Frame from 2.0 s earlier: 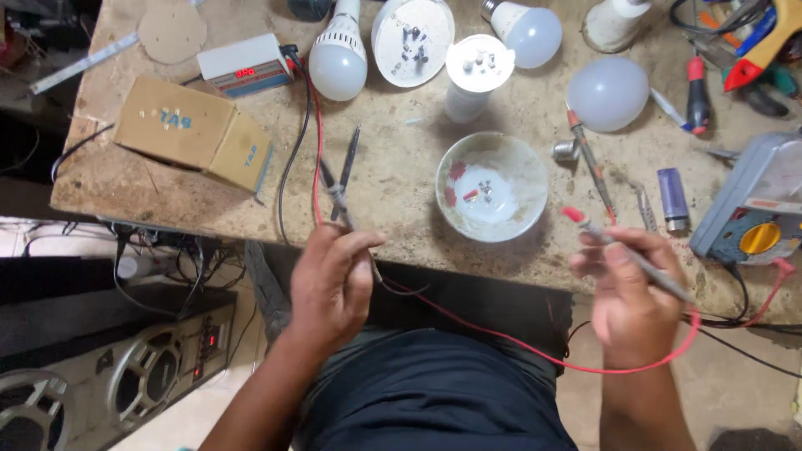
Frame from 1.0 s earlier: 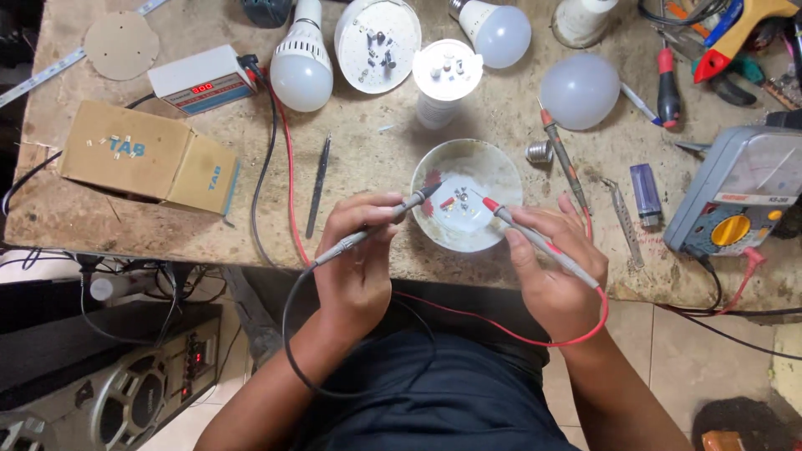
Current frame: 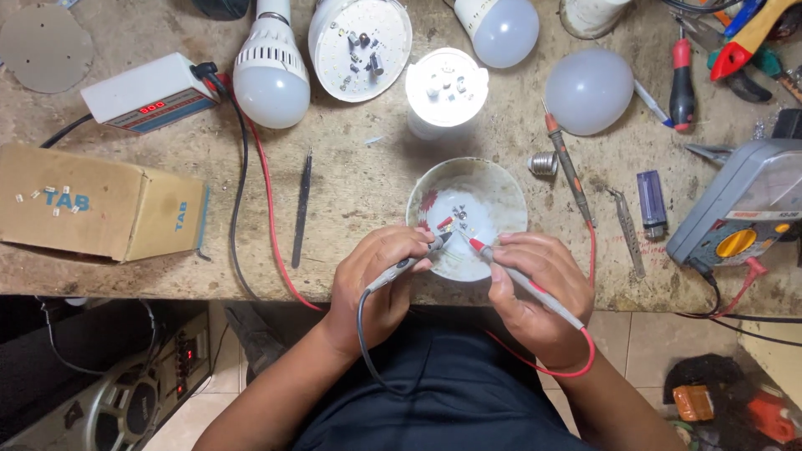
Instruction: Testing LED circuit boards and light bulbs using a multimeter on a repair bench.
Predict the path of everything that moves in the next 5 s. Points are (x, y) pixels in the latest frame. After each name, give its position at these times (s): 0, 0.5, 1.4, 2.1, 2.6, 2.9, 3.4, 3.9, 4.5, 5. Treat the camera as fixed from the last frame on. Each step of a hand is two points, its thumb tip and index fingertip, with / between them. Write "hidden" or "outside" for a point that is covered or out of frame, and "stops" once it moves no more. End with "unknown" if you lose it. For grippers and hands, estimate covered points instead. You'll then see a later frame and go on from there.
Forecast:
red-tipped test probe with red lead: (529, 284) (528, 283) (528, 283) (524, 282) (522, 281) (522, 283) (519, 283) (518, 284) (524, 284) (553, 290)
black-tipped test probe with black lead: (405, 264) (407, 267) (420, 264) (419, 263) (418, 264) (419, 263) stops
right hand: (490, 262)/(494, 258) (490, 259)/(494, 254) (491, 259)/(495, 254) (490, 261)/(491, 252) (489, 262)/(491, 253) (492, 269)/(491, 254) (491, 264)/(488, 255) (490, 266)/(489, 256) (490, 263)/(493, 256) (523, 275)/(521, 261)

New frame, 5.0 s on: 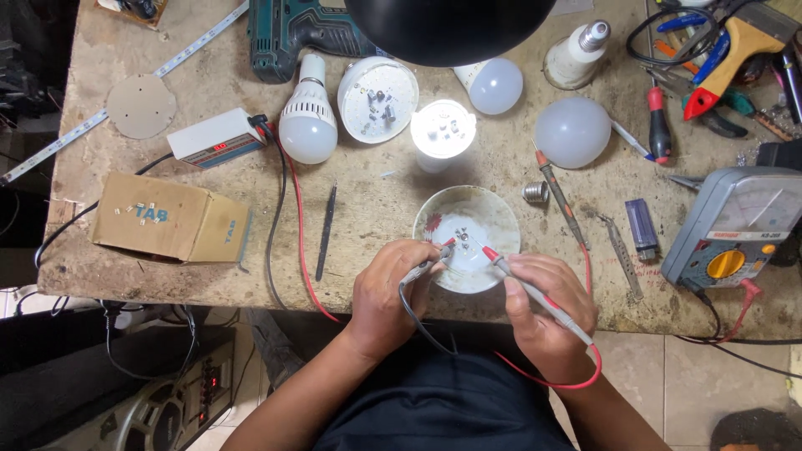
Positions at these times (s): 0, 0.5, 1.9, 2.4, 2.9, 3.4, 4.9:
red-tipped test probe with red lead: (538, 294) (562, 285) (533, 242) (538, 234) stops
black-tipped test probe with black lead: (424, 266) (410, 272) (389, 274) (391, 270) (392, 273) (395, 273) (400, 276)
white bowl with small components: (466, 237) (466, 237) (470, 227) (473, 210) stops
left hand: (437, 263)/(437, 254) (425, 271)/(426, 261) (397, 276)/(392, 256) (399, 273)/(395, 254) (403, 272)/(399, 255) (406, 272)/(401, 257) (411, 277)/(409, 261)
right hand: (511, 281)/(509, 270) (546, 278)/(544, 262) (452, 288)/(524, 221) (464, 268)/(532, 209) (460, 266)/(533, 205) (460, 266)/(530, 208) (459, 266)/(527, 209)

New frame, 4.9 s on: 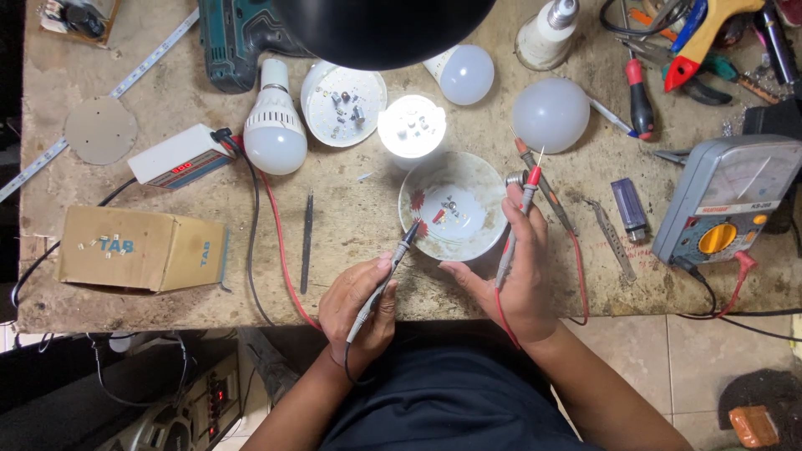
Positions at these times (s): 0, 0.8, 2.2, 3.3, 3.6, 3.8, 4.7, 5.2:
black-tipped test probe with black lead: (382, 282) (382, 285) (385, 282) (385, 279) (385, 279) (385, 278) (381, 284) (369, 291)

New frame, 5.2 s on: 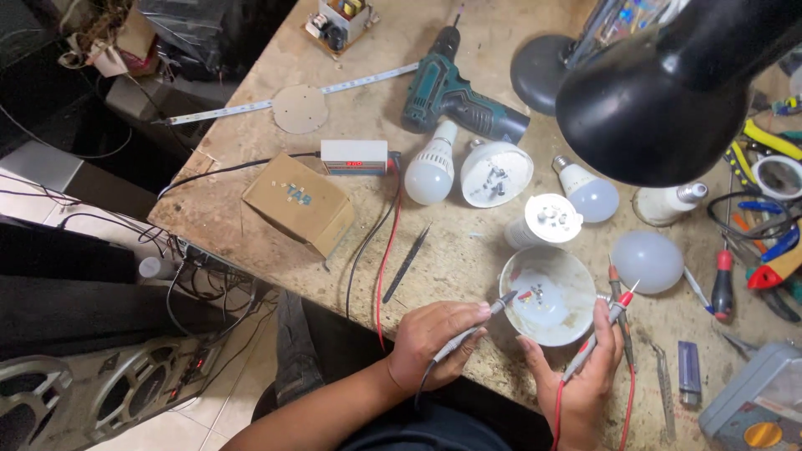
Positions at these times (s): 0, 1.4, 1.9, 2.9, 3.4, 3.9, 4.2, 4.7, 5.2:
red-tipped test probe with red lead: (597, 337) (588, 373) (549, 369) (610, 226) (637, 294) (582, 285) (655, 291) (795, 345) (754, 305)
black-tipped test probe with black lead: (472, 328) (455, 313) (460, 317) (454, 164) (462, 154) (443, 252) (432, 250) (445, 250) (434, 236)
white bowl with small components: (548, 296) (624, 307) stops
small LED bulb without dome: (550, 219) (550, 219) (550, 219) (549, 219) (557, 268) (511, 272) (563, 258) (691, 308) (663, 317)
short white pipe holder: (520, 234) (520, 234) (520, 234) (526, 236) (526, 252) (475, 277) (481, 276) (489, 269) (498, 268)
left hand: (483, 330)/(490, 316) (461, 313)/(471, 297) (467, 320)/(474, 302) (474, 171)/(462, 147) (478, 163)/(471, 135) (498, 295)/(458, 251) (497, 295)/(448, 249) (505, 287)/(461, 243) (506, 280)/(453, 232)
right hand: (525, 342)/(602, 307) (531, 363)/(579, 346) (511, 362)/(536, 345) (528, 237)/(609, 197) (528, 288)/(632, 274) (492, 289)/(579, 260) (550, 282)/(655, 257) (679, 314)/(801, 315) (663, 296)/(748, 276)

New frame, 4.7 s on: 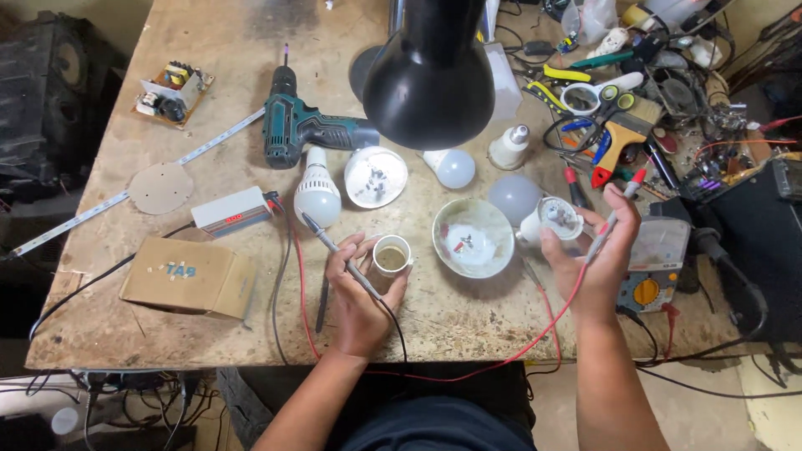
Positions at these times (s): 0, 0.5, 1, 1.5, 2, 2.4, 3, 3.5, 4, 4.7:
red-tipped test probe with red lead: (614, 217) (586, 200) (591, 215) (590, 225) (471, 184) (475, 184) (472, 231) (464, 218) (473, 239) (473, 223)
black-tipped test probe with black lead: (343, 259) (323, 251) (320, 147) (341, 147) (336, 154) (315, 182) (306, 221) (308, 270) (322, 257) (319, 254)
small LED bulb without dome: (553, 222) (543, 237) stops
large LED bulb without dome: (375, 177) (375, 177) (375, 177) (384, 172) (389, 169) (398, 172) (397, 224) (392, 233) (415, 263) (416, 252)
left hand: (409, 268)/(353, 247) (401, 262)/(338, 241) (345, 178)/(329, 129) (356, 172)/(343, 132) (354, 161)/(330, 133) (355, 170)/(315, 158) (354, 203)/(306, 196) (344, 256)/(310, 255) (350, 246)/(323, 233) (331, 261)/(317, 234)
right hand: (541, 230)/(609, 194) (530, 221)/(574, 181) (541, 231)/(585, 193) (539, 231)/(584, 196) (436, 196)/(460, 161) (442, 179)/(461, 158) (436, 245)/(458, 207) (432, 239)/(448, 201) (437, 255)/(454, 220) (459, 225)/(454, 204)

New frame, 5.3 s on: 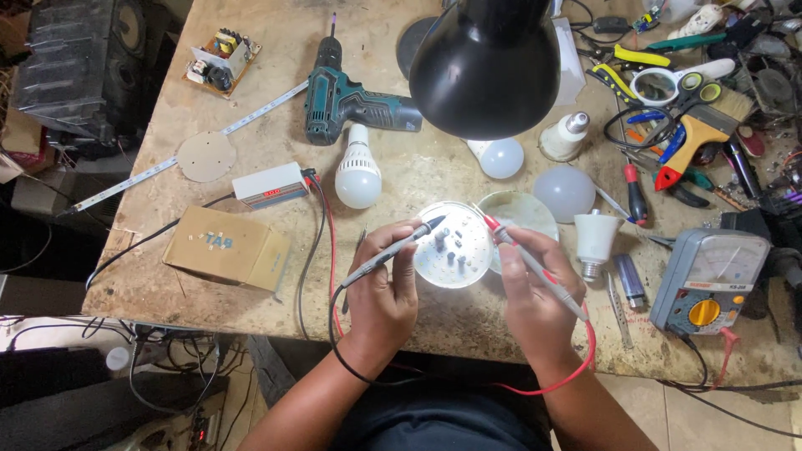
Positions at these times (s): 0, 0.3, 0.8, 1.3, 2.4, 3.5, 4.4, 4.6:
red-tipped test probe with red lead: (535, 268) (530, 272) (526, 266) (525, 265) (461, 364) (375, 250) (382, 241) (385, 243)
black-tipped test probe with black lead: (392, 251) (398, 248) (405, 248) (402, 247) (477, 302) (543, 243) (523, 252) (519, 253)
left hand: (412, 245)/(410, 233) (415, 244)/(415, 234) (422, 240)/(421, 232) (421, 240)/(420, 233) (419, 366)/(419, 359) (408, 238)/(403, 228) (416, 226)/(410, 223) (415, 226)/(409, 224)
right hand: (520, 247)/(517, 230) (502, 249)/(501, 235) (499, 244)/(496, 234) (497, 243)/(495, 233) (433, 361)/(436, 332) (524, 240)/(526, 222) (490, 234)/(490, 228) (486, 235)/(485, 227)

